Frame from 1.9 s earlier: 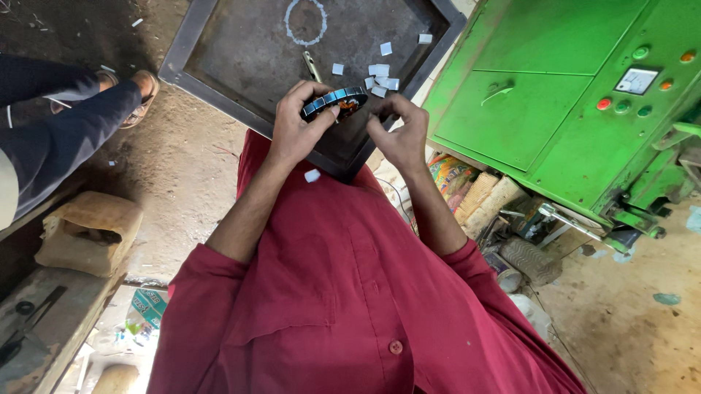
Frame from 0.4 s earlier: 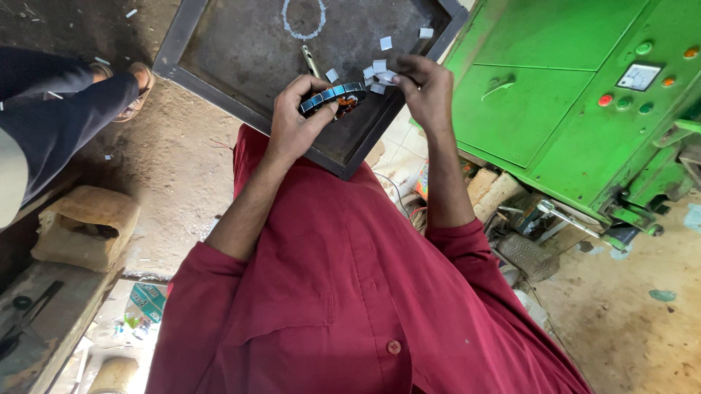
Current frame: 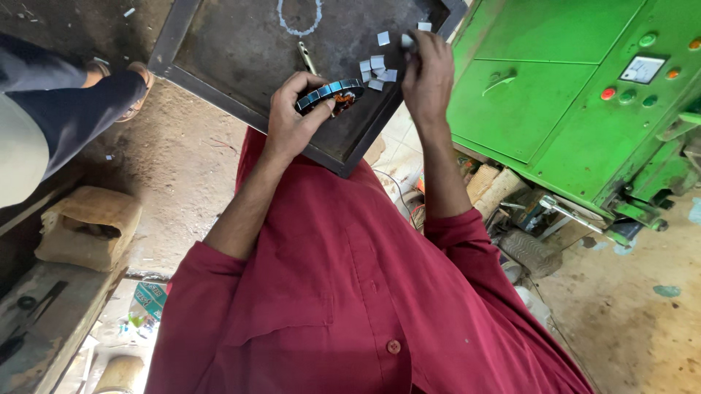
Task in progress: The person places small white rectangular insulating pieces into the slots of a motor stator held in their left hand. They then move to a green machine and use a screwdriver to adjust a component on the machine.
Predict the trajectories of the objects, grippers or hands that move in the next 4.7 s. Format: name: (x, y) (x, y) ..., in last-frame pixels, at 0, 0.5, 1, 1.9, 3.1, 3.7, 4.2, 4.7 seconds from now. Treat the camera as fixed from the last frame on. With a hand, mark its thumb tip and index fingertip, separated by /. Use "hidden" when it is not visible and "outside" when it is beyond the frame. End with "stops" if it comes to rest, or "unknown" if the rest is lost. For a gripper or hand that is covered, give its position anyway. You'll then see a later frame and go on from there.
small white insulating piece: hidden hidden hidden (388, 74) (347, 99) (344, 97) hidden hidden
right hand: (413, 50)/(413, 30) (377, 85)/(379, 74) (387, 78)/(385, 68) (392, 75)/(394, 65) (357, 101)/(356, 98) (355, 103)/(350, 99) (351, 104)/(345, 97) (347, 92)/(361, 67)

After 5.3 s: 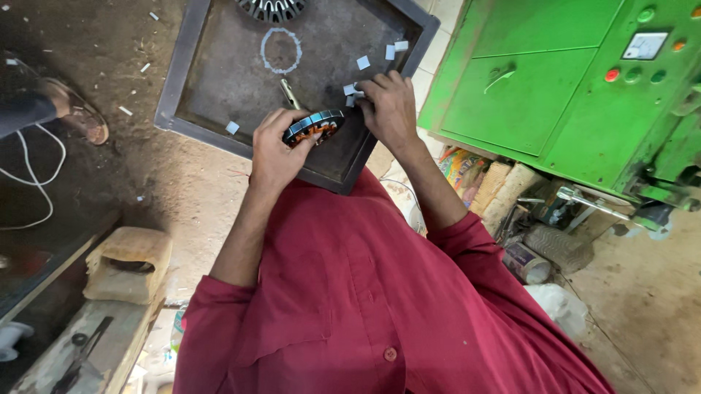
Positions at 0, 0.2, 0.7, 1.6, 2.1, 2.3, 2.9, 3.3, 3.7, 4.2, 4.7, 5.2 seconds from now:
small white insulating piece: (358, 94) (357, 92) (329, 125) (325, 122) (327, 121) hidden hidden hidden hidden hidden hidden hidden
small white insulating piece: hidden hidden hidden hidden hidden hidden hidden (364, 92) (332, 117) (334, 122) (330, 121) hidden
left hand: (316, 132)/(307, 116) (319, 131)/(311, 115) (308, 134)/(310, 120) (323, 129)/(319, 114) (319, 130)/(319, 110) (316, 132)/(316, 111) (321, 132)/(311, 114) (323, 132)/(317, 115) (320, 127)/(319, 116) (323, 129)/(318, 116) (326, 128)/(322, 114) (327, 129)/(314, 103)
right hand: (361, 104)/(359, 91) (360, 103)/(361, 96) (340, 129)/(337, 123) (338, 128)/(328, 123) (337, 119)/(340, 100) (327, 118)/(336, 90) (351, 96)/(351, 82) (366, 96)/(361, 85) (344, 121)/(339, 116) (347, 122)/(341, 120) (347, 127)/(336, 123) (342, 127)/(335, 124)

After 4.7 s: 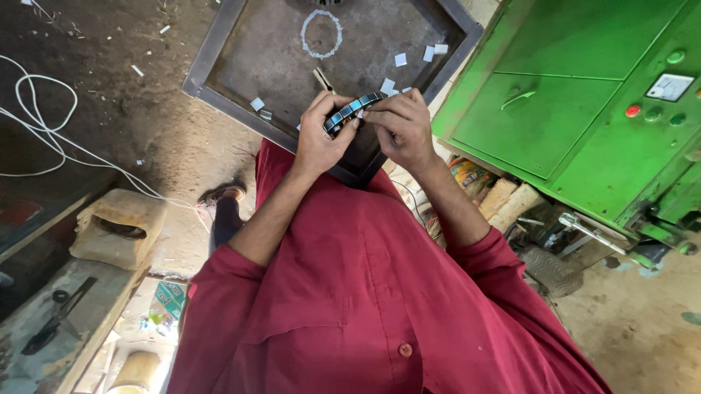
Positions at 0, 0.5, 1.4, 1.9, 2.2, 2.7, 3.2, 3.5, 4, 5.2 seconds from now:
motor stator with copper windings: (353, 113) (354, 112) (361, 95) (367, 96) (338, 113) stops
left hand: (355, 120)/(354, 105) (355, 122)/(346, 93) (366, 109)/(363, 86) (364, 118)/(349, 93) (349, 122)/(333, 102) (336, 124)/(336, 103) (339, 118)/(335, 103) stops
right hand: (377, 122)/(367, 117) (371, 122)/(365, 118) (375, 88)/(381, 59) (387, 92)/(387, 72) (410, 88)/(409, 79) (386, 101)/(385, 86) (378, 100)/(381, 88) (381, 100)/(384, 86) (441, 69)/(439, 59) (401, 83)/(402, 71)

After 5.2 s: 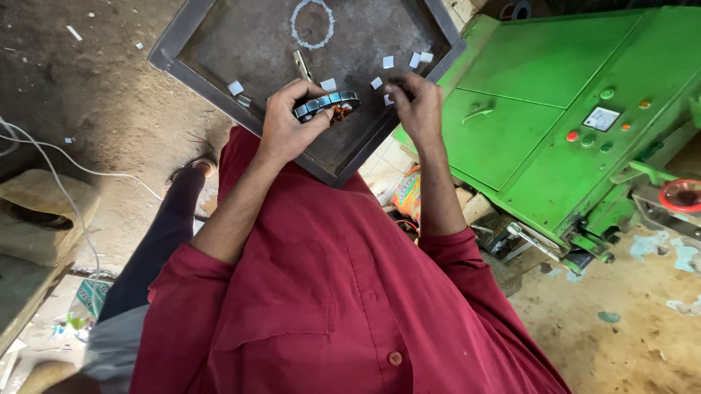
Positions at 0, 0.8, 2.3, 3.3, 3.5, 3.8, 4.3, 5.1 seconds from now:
motor stator with copper windings: (326, 106) (328, 107) (329, 106) (330, 104) (328, 106) (322, 105) (355, 117) (568, 111)
small white insulating piece: (389, 100) (375, 102) (339, 109) hidden hidden hidden hidden hidden
left hand: (328, 112)/(325, 101) (330, 111)/(326, 100) (332, 115)/(326, 102) (330, 116)/(335, 100) (325, 117)/(327, 98) (325, 115)/(323, 88) (339, 121)/(336, 82) (555, 115)/(582, 86)
right hand: (387, 85)/(390, 74) (373, 113)/(374, 95) (348, 114)/(344, 110) (346, 105)/(360, 70) (346, 106)/(357, 79) (341, 106)/(348, 79) (393, 135)/(397, 111) (574, 123)/(583, 107)

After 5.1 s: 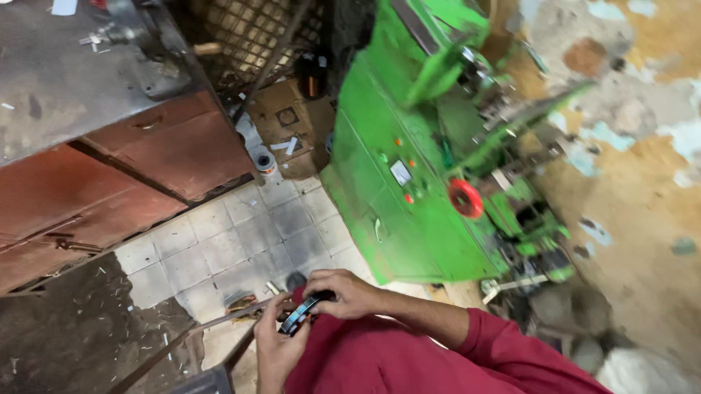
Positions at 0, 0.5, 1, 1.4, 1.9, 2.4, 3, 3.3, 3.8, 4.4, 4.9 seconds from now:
motor stator with copper windings: (305, 312) (156, 193) (64, 127) (3, 106) outside outside (13, 121) (8, 114) (5, 117) (2, 116) (8, 116)
stack of white insulating pieces: hidden hidden outside outside (38, 18) (52, 66) (57, 83) stops
small white insulating piece: hidden hidden hidden hidden hidden hidden hidden (98, 110) (66, 120) (115, 76) (115, 76)
left hand: (308, 315)/(291, 291) (163, 196)/(136, 185) (64, 127)/(34, 124) (1, 101)/outside outside outside (12, 119)/(2, 115) (6, 111)/outside (8, 116)/outside (5, 116)/outside (12, 115)/outside
right hand: (317, 311)/(308, 298) (233, 163)/(224, 152) (158, 121)/(149, 121) (79, 93)/(73, 93) outside (46, 74)/(31, 56) (89, 105)/(72, 90) (76, 140)/(65, 105) (38, 109)/(38, 102) (72, 107)/(62, 81) (79, 123)/(69, 116)

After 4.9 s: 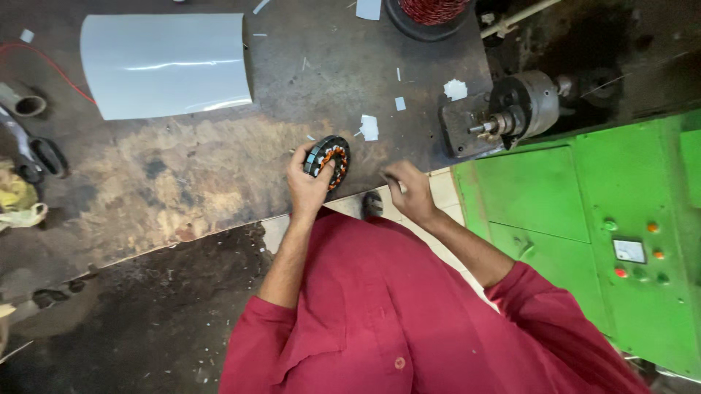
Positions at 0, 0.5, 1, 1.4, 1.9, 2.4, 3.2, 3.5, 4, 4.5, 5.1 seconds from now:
small white insulating piece: hidden hidden hidden hidden hidden hidden (355, 154) (334, 152) (324, 155) hidden hidden
small white insulating piece: hidden hidden hidden hidden hidden hidden hidden hidden hidden (384, 182) (323, 153)
left hand: (331, 161)/(319, 146) (328, 157)/(319, 145) (324, 150)/(319, 151) (324, 149)/(319, 147) (333, 154)/(318, 137) (329, 154)/(318, 152) (329, 156)/(318, 146) (329, 163)/(316, 148) (327, 160)/(318, 153) (324, 154)/(317, 154) (324, 160)/(313, 148)
right hand: (387, 177)/(382, 170) (327, 152)/(329, 150) (374, 171)/(375, 143) (396, 178)/(389, 171) (341, 149)/(341, 146) (349, 137)/(344, 131) (357, 161)/(357, 148) (338, 158)/(338, 155) (335, 151)/(333, 145) (391, 194)/(381, 188) (327, 155)/(327, 153)

